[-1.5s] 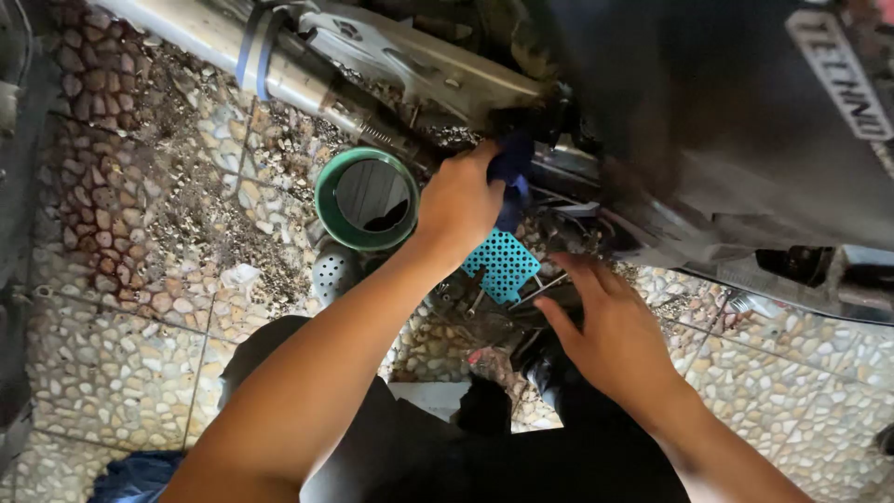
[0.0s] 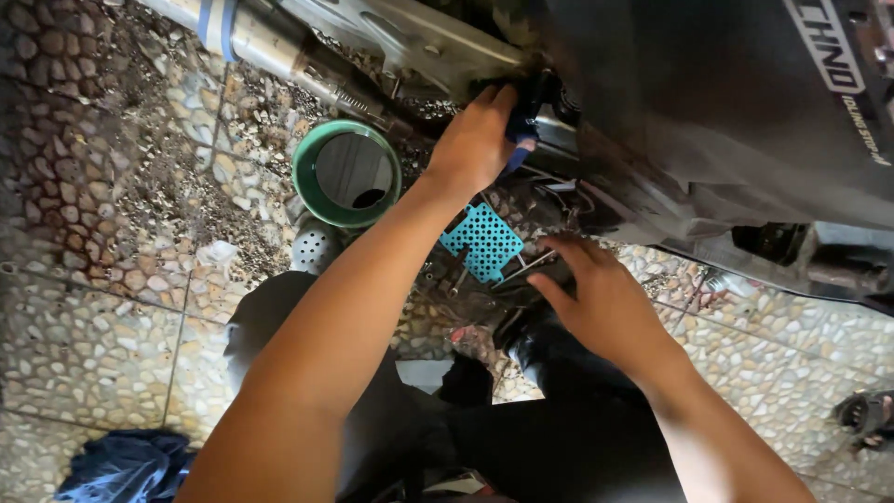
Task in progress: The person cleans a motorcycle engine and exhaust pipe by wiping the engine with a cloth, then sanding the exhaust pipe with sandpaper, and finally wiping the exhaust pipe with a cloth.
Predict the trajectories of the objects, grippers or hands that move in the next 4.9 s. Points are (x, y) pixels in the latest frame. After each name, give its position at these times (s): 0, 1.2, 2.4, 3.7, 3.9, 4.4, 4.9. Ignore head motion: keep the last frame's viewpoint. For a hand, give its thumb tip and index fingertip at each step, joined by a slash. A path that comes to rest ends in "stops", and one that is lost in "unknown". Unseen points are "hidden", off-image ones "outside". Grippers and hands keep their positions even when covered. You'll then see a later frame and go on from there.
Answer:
dark navy cloth: (520, 129) (515, 174) (547, 142) (485, 140) (493, 163) (493, 250) (455, 164)
left hand: (529, 146)/(508, 94) (506, 186)/(529, 147) (545, 145)/(523, 112) (470, 94)/(441, 95) (493, 154)/(477, 138) (506, 229)/(520, 217) (476, 172)/(491, 154)
right hand: (535, 282)/(546, 241) (537, 303)/(537, 255) (529, 275)/(539, 234) (561, 285)/(567, 247) (573, 263)/(576, 237) (530, 222)/(527, 220) (537, 198)/(536, 200)

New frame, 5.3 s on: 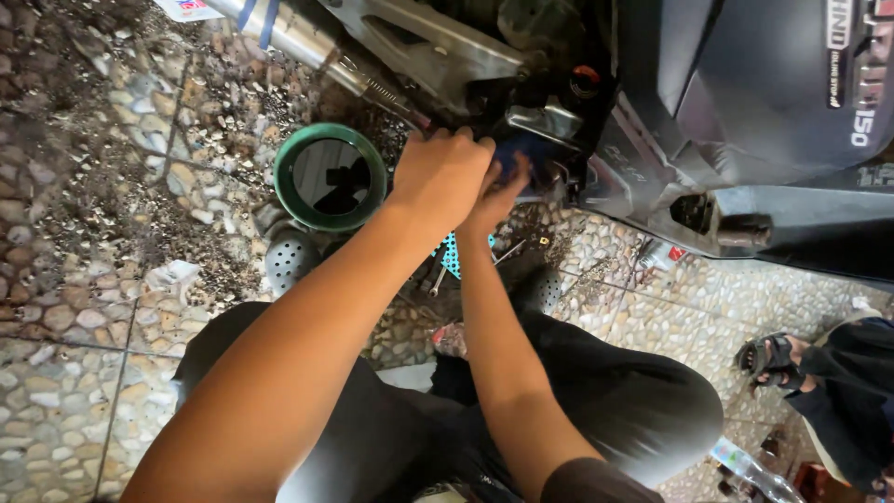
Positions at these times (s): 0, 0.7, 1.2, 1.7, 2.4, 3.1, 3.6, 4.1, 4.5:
dark navy cloth: (514, 156) (503, 171) (518, 165) (513, 149) (530, 146) (525, 255) (511, 244) (542, 239) (543, 253)
left hand: (481, 173)/(475, 162) (465, 176)/(464, 157) (485, 167)/(474, 158) (469, 169)/(464, 155) (470, 173)/(467, 158) (461, 182)/(458, 164) (503, 266)/(514, 215) (524, 204)/(515, 198) (524, 229)/(530, 205)
right hand: (496, 163)/(517, 155) (533, 165)/(549, 165) (490, 156)/(559, 149) (510, 135)/(574, 143) (511, 140)/(574, 136) (546, 249)/(542, 230) (529, 270)/(522, 253) (555, 261)/(561, 229) (544, 267)/(552, 238)

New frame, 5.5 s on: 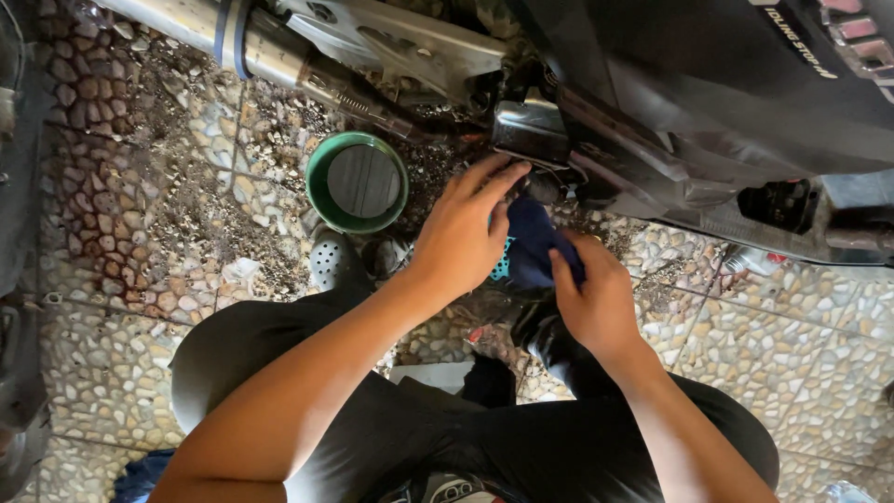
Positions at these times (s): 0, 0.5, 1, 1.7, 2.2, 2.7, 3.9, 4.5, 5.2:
dark navy cloth: (535, 243) (526, 255) (528, 242) (538, 248) (537, 254) (527, 268) (509, 260) (472, 154) (526, 142)
left hand: (504, 210)/(524, 164) (507, 219)/(522, 163) (505, 219)/(531, 164) (500, 237)/(524, 187) (504, 257)/(521, 203) (506, 278)/(522, 228) (519, 264)/(516, 254) (490, 153)/(487, 149) (502, 159)/(540, 125)
right hand: (554, 255)/(559, 235) (545, 259)/(550, 241) (546, 257)/(552, 243) (553, 252)/(560, 206) (542, 257)/(552, 210) (540, 266)/(548, 221) (523, 277)/(527, 249) (509, 275)/(524, 235) (485, 264)/(506, 202)

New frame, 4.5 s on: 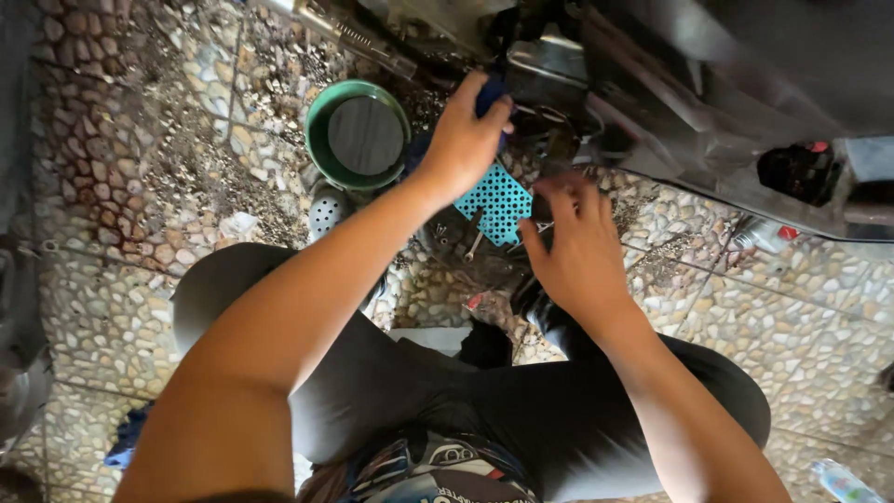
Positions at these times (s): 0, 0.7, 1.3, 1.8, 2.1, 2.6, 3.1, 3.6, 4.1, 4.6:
dark navy cloth: (489, 101) (545, 92) (514, 69) (494, 69) (476, 99) (513, 27) (479, 62) (476, 65) (461, 78) (487, 78)
left hand: (508, 99)/(504, 96) (518, 111)/(561, 74) (508, 100)/(520, 58) (495, 94)/(496, 72) (492, 84)/(492, 69) (524, 46)/(534, 1) (531, 52)/(546, 8) (527, 62)/(540, 20) (520, 87)/(557, 48) (467, 52)/(468, 47)
right hand: (521, 227)/(540, 185) (496, 219)/(521, 155) (498, 217)/(524, 159) (497, 215)/(524, 157) (495, 213)/(519, 161) stops

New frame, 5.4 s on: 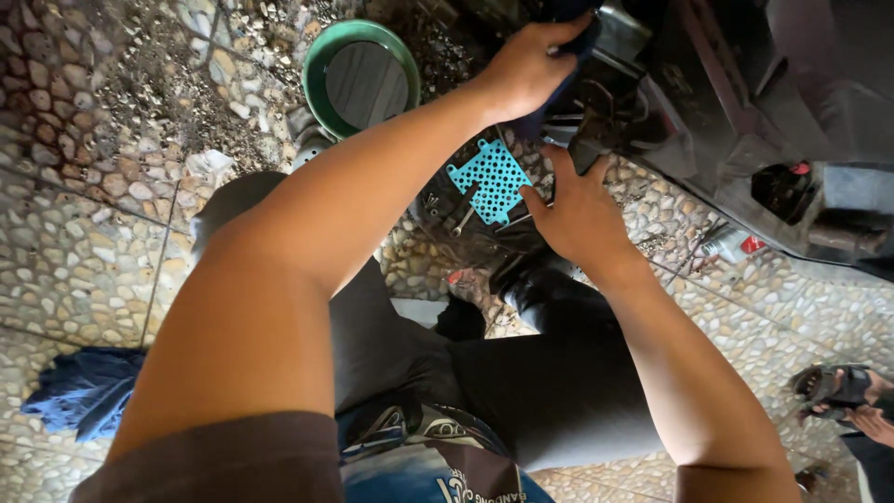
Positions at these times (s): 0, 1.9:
right hand: (523, 190)/(550, 142) (540, 181)/(556, 146)

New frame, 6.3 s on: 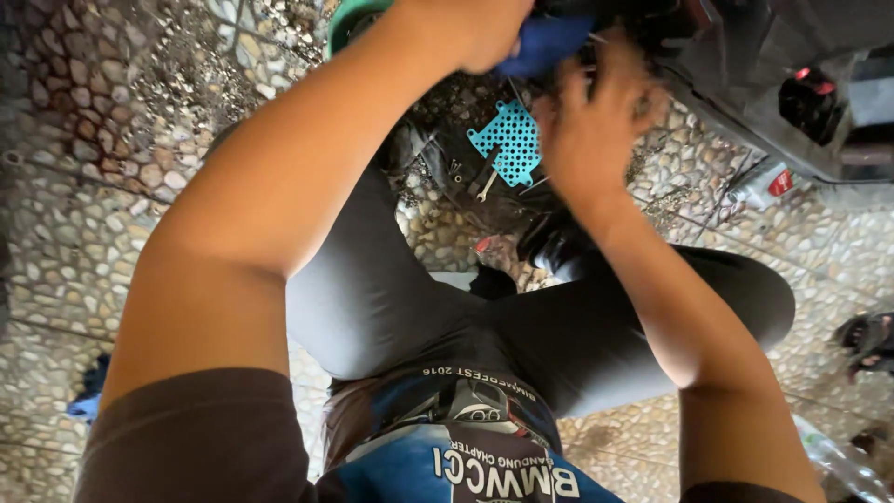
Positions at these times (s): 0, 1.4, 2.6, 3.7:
worn brown sandpaper piece: hidden hidden (522, 124) (636, 143)
right hand: (541, 111)/(568, 70) (488, 179)/(485, 172) (536, 156)/(535, 160) (606, 170)/(594, 139)

